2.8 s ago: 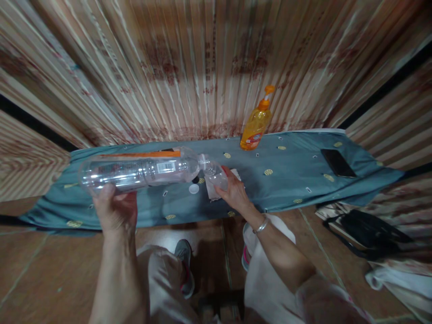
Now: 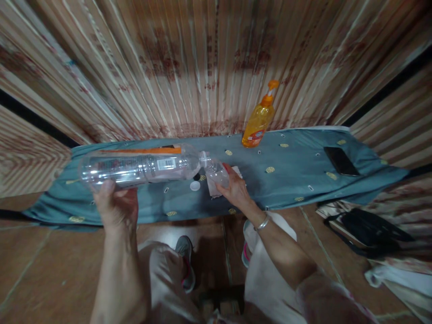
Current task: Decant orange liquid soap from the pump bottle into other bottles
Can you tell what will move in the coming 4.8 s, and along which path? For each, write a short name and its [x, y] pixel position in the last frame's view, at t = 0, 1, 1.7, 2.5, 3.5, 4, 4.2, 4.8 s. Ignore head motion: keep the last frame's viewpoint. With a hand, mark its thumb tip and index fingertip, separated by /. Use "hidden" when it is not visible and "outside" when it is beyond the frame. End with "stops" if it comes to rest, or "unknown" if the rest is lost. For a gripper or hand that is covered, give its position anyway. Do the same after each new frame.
large clear plastic bottle with orange label: [140, 167] [139, 168] [141, 166] [149, 149] [151, 153] stops
small clear plastic bottle: [217, 172] [217, 172] [217, 172] [219, 163] stops
left hand: [120, 179]/[105, 160] [120, 179]/[102, 157] [119, 178]/[99, 155] [128, 158]/[110, 138] [130, 162]/[114, 145] [130, 162]/[116, 145] [130, 161]/[118, 146] [130, 161]/[114, 144]

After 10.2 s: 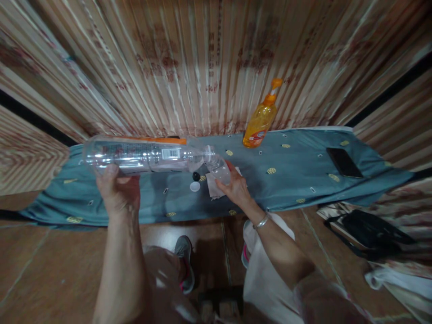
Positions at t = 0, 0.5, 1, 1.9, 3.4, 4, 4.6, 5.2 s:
left hand: [123, 165]/[106, 144] [124, 164]/[110, 143] [123, 165]/[108, 147] [121, 164]/[111, 148] [120, 165]/[108, 146] [124, 165]/[110, 146] [124, 164]/[124, 159] [121, 163]/[112, 149]

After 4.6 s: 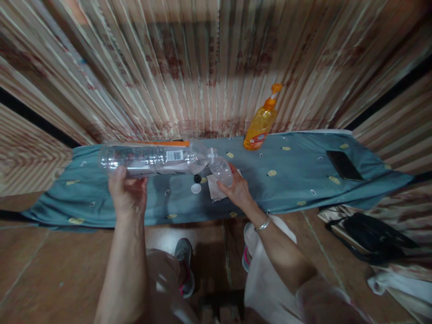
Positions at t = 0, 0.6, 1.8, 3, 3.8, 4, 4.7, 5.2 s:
left hand: [128, 165]/[127, 161] [126, 165]/[116, 151] [125, 165]/[116, 151] [125, 165]/[108, 144] [127, 164]/[107, 143] [126, 165]/[110, 145] stops

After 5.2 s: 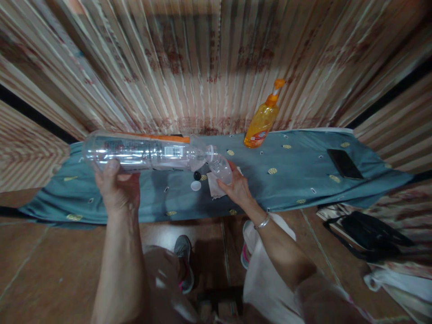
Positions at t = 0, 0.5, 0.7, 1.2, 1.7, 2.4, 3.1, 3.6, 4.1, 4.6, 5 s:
left hand: [125, 161]/[108, 141] [123, 161]/[106, 142] [124, 160]/[111, 143] [124, 161]/[99, 136] [125, 161]/[103, 140] [126, 161]/[101, 138] [125, 160]/[104, 141] [126, 160]/[106, 139] [125, 161]/[107, 142] [125, 161]/[107, 142] [123, 162]/[101, 140]

